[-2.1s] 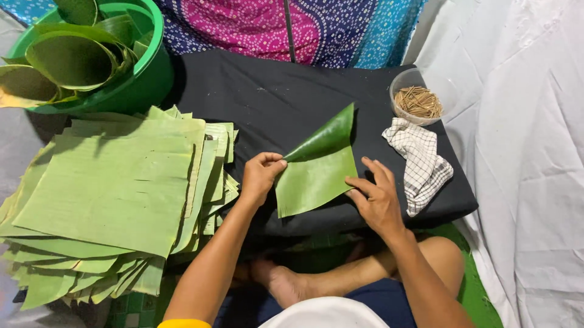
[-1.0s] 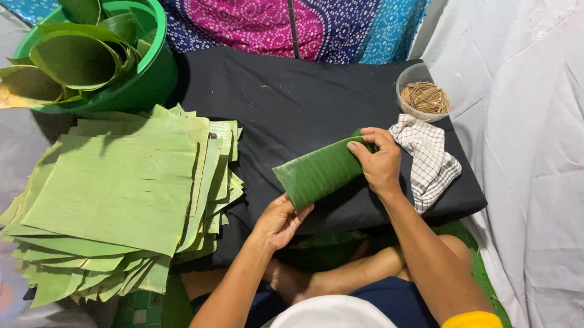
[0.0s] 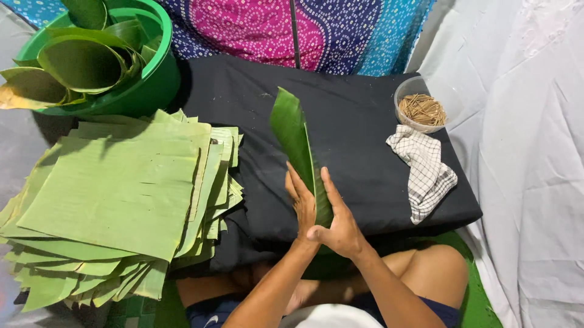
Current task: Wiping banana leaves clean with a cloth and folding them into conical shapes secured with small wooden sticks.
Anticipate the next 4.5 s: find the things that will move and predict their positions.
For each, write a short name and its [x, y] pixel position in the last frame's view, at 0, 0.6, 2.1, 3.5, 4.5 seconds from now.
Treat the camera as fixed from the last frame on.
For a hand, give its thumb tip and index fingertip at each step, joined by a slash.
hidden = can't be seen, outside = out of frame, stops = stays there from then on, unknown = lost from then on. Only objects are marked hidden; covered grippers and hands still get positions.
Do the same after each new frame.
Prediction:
glossy green banana leaf: [303, 157] [320, 165] [309, 181] [303, 180] [311, 183]
left hand: [328, 184]/[285, 165] [311, 165]/[291, 129] [312, 187]/[293, 147] [301, 185]/[280, 137] [307, 180]/[294, 142]
right hand: [309, 234]/[327, 170] [329, 210]/[328, 193] [337, 193]/[329, 174] [358, 185]/[345, 188] [339, 202]/[335, 182]

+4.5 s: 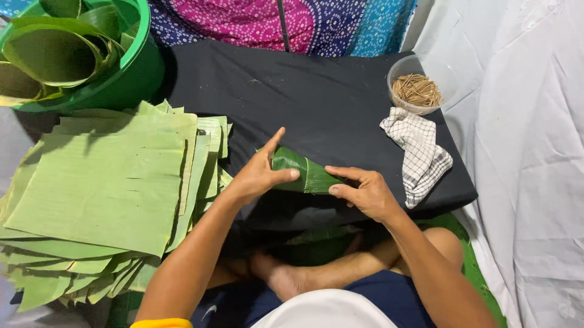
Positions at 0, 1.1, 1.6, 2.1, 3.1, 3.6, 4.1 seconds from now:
glossy green banana leaf: [303, 173] [322, 159] [358, 134] [366, 121] [363, 118] [362, 122] [358, 116]
left hand: [298, 170]/[284, 131] [329, 167]/[309, 124] [361, 138]/[341, 100] [371, 125]/[350, 91] [368, 121]/[347, 91] [367, 125]/[347, 95] [363, 120]/[343, 91]
right hand: [332, 191]/[327, 170] [347, 177]/[344, 156] [423, 102]/[424, 95] [399, 95]/[396, 95] [399, 88]/[401, 82] [403, 87]/[406, 86] [415, 80]/[413, 79]

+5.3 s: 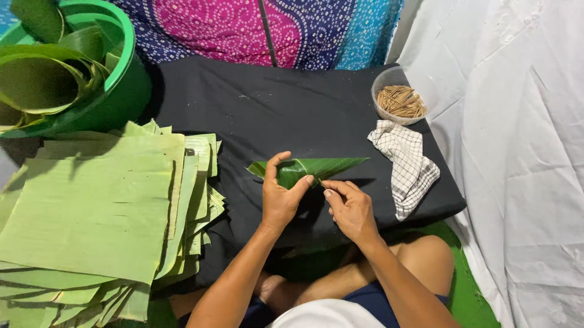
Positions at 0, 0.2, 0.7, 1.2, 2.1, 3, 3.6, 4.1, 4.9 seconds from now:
glossy green banana leaf: [303, 169] [303, 169] [305, 172] [311, 174] [306, 174] [292, 165] [289, 158] [297, 150] [306, 193]
small wooden stick: [320, 182] [318, 183] [318, 184] [319, 184] [306, 175] [302, 178] [297, 182] hidden hidden
left hand: [309, 177]/[290, 153] [309, 180]/[291, 159] [308, 178]/[288, 155] [308, 173]/[289, 153] [309, 175]/[292, 153] [275, 158]/[258, 133] [271, 149]/[247, 140] [318, 179]/[310, 169] [290, 189]/[303, 179]
right hand: [327, 192]/[323, 185] [326, 193]/[322, 186] [324, 190]/[321, 182] [327, 192]/[324, 183] [328, 188]/[334, 179] [332, 192]/[330, 178] [324, 197]/[325, 182] [325, 192]/[324, 172] [318, 203]/[319, 181]

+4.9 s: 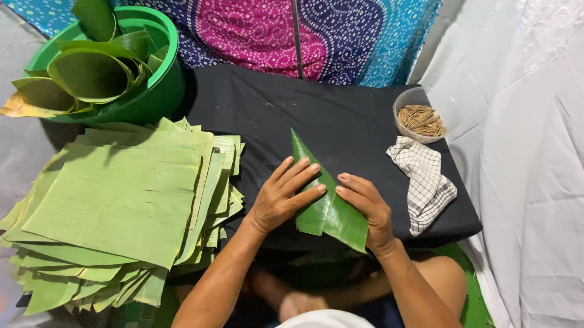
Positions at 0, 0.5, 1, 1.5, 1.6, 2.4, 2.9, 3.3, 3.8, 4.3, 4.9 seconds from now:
glossy green banana leaf: [325, 199] [327, 192] [329, 168] [324, 170] [324, 170] [321, 172] [314, 174] [292, 166] [251, 168] [214, 160] [164, 138]
left hand: [310, 194]/[323, 184] [315, 202]/[316, 173] [325, 192]/[308, 153] [309, 185]/[302, 160] [315, 188]/[303, 162] [320, 199]/[306, 166] [309, 200]/[297, 169] [285, 197]/[274, 165] [256, 204]/[240, 172] [207, 193]/[178, 155] [169, 169]/[133, 138]
right hand: [336, 209]/[339, 188] [338, 202]/[339, 180] [334, 188]/[331, 176] [332, 182]/[329, 170] [327, 185]/[326, 172] [324, 179]/[326, 172] [316, 181]/[317, 172] [298, 192]/[297, 172] [265, 197]/[261, 167] [221, 176]/[213, 145] [182, 151]/[163, 126]

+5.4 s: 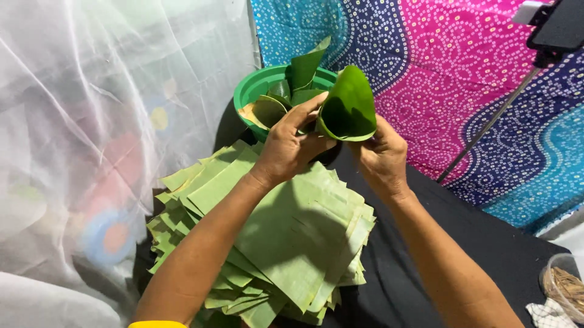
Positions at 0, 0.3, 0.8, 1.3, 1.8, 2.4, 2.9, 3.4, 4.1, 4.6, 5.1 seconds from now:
glossy green banana leaf: [348, 111] [346, 101] [320, 112] [316, 107] [304, 118] [326, 113] [308, 121] stops
pale green banana leaf sheet: [278, 228] [278, 228] [278, 228] [278, 228] [278, 228] [278, 228] [278, 228] [276, 213] [278, 211] [275, 208] [283, 208]
left hand: [333, 144]/[325, 95] [335, 145]/[323, 86] [308, 116]/[298, 102] [307, 112]/[300, 102] [289, 122]/[287, 114] [310, 109]/[317, 92] [234, 170]/[224, 154] [220, 167]/[218, 159] [225, 162]/[223, 158] [218, 153]/[213, 152] [223, 172]/[223, 161]
right hand: [344, 133]/[349, 115] [346, 121]/[351, 102] [336, 137]/[342, 110] [323, 135]/[328, 114] [343, 181]/[349, 166] [350, 201]/[354, 186] [346, 234]/[355, 219] [342, 235]/[343, 223] [337, 233]/[338, 234] [337, 228]/[338, 226] [343, 228]/[342, 222]

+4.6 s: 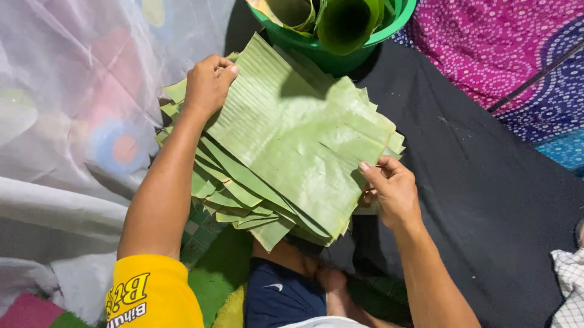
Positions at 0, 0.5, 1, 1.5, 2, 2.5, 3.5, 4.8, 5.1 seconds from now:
pale green banana leaf sheet: [297, 137] [304, 137] [311, 132] [376, 175] [474, 250] [465, 247] [446, 234] [469, 247] [475, 245]
white checkered cloth: [570, 287] [570, 287] [570, 287] [570, 287] outside outside [567, 288] [543, 271] [466, 261]
left hand: [235, 68]/[229, 67] [240, 92]/[240, 79] [234, 74]/[234, 62] [296, 122]/[299, 105] [387, 194]/[395, 185] [377, 196]/[382, 181] [372, 199]/[377, 181] [382, 201]/[388, 183] [377, 207]/[384, 186]
right hand: [364, 165]/[365, 163] [370, 166]/[370, 159] [373, 171]/[372, 165] [443, 211]/[443, 205] [556, 293]/outside outside [506, 251]/[525, 235] [496, 260]/[500, 241] [408, 228]/[421, 208]

